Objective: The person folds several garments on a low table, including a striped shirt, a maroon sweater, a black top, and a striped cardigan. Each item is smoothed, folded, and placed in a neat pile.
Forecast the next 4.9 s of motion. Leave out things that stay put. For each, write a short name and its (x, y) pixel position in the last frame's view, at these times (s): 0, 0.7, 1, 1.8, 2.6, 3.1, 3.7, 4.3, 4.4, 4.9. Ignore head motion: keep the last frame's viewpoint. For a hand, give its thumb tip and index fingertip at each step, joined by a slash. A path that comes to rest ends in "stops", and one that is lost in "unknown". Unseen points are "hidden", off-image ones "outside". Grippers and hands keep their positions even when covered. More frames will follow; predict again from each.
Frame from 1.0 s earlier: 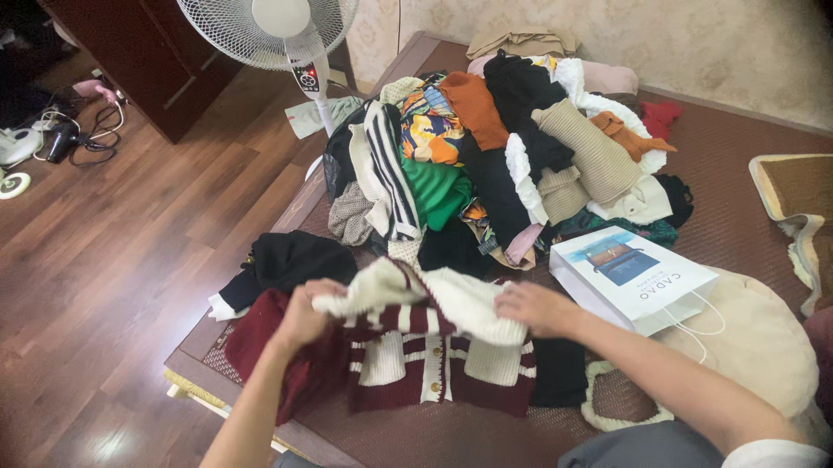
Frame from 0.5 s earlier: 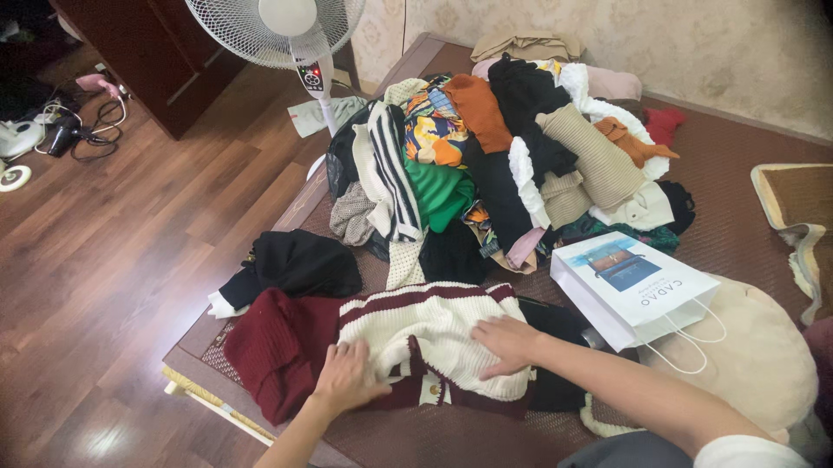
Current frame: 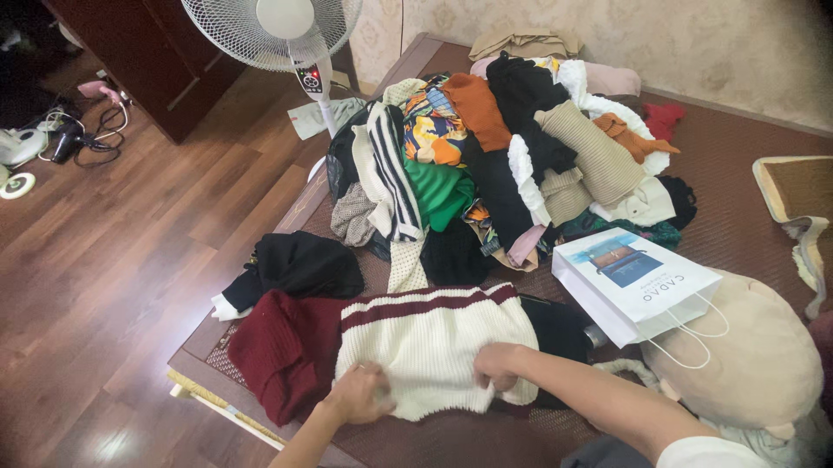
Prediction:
cream and maroon striped cardigan: (436, 351) (439, 349) (438, 346) (400, 321) (428, 318) (430, 322) (436, 325) (439, 324) (438, 323) (429, 324)
left hand: (385, 401)/(384, 392) (382, 362)/(353, 355) (391, 357)/(363, 360) (339, 295)/(318, 289) (459, 325)/(446, 295) (451, 327)/(434, 315) (471, 334)/(465, 321) (413, 315)/(390, 301) (414, 316)/(387, 310) (416, 304)/(410, 276)
right hand: (502, 386)/(487, 386) (457, 380)/(436, 338) (457, 380)/(437, 338) (442, 373)/(435, 331) (453, 363)/(449, 337) (467, 324)/(481, 295) (475, 321)/(469, 319) (462, 311)/(475, 289) (463, 321)/(485, 303) (430, 344)/(420, 366)

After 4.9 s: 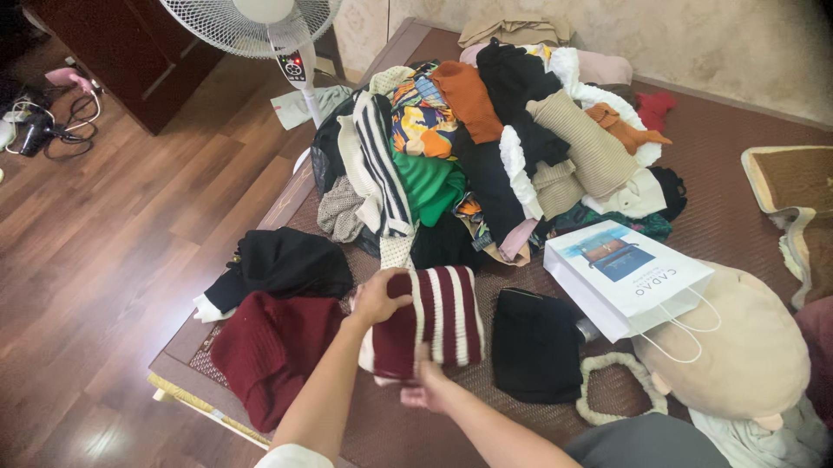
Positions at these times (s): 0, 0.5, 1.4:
left hand: (409, 301)/(402, 273) (302, 322)/(240, 317) (316, 344)/(277, 316)
right hand: (423, 341)/(413, 363) (426, 326)/(447, 325) (427, 335)/(445, 329)

